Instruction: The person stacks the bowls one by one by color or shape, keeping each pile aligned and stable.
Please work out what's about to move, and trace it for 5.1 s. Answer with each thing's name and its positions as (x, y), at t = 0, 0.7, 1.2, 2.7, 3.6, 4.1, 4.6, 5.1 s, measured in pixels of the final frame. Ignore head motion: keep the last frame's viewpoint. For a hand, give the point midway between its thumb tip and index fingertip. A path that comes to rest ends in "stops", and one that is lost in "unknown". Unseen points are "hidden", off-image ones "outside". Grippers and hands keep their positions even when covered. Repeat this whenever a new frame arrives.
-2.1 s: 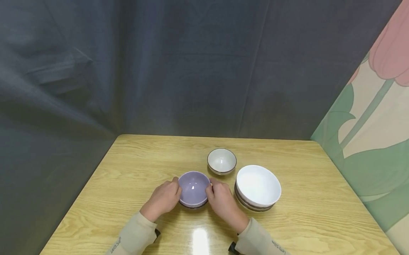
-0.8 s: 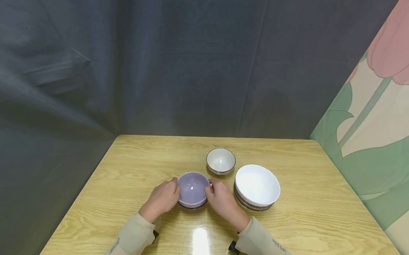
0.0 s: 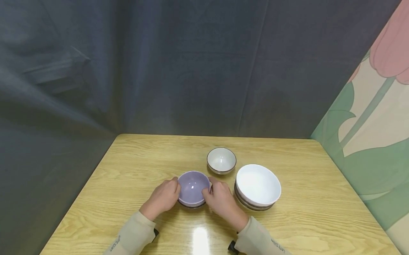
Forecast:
right hand: (211, 185) (210, 187) (210, 186) (211, 187) (211, 187) (210, 186) (212, 174) (217, 168)

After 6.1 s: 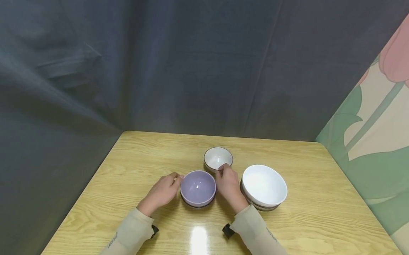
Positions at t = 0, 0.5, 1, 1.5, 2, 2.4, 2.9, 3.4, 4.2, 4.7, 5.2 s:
small white bowl with dark rim: (218, 159) (218, 159) (216, 152) (207, 156) (196, 168) (196, 170) (198, 172) (199, 178) (199, 180) stops
left hand: (187, 177) (188, 177) (186, 167) (186, 160) (183, 166) (185, 170) (188, 170) (187, 178) stops
right hand: (222, 171) (221, 171) (220, 166) (216, 173) (209, 183) (211, 177) (218, 170) (220, 175) (220, 178) stops

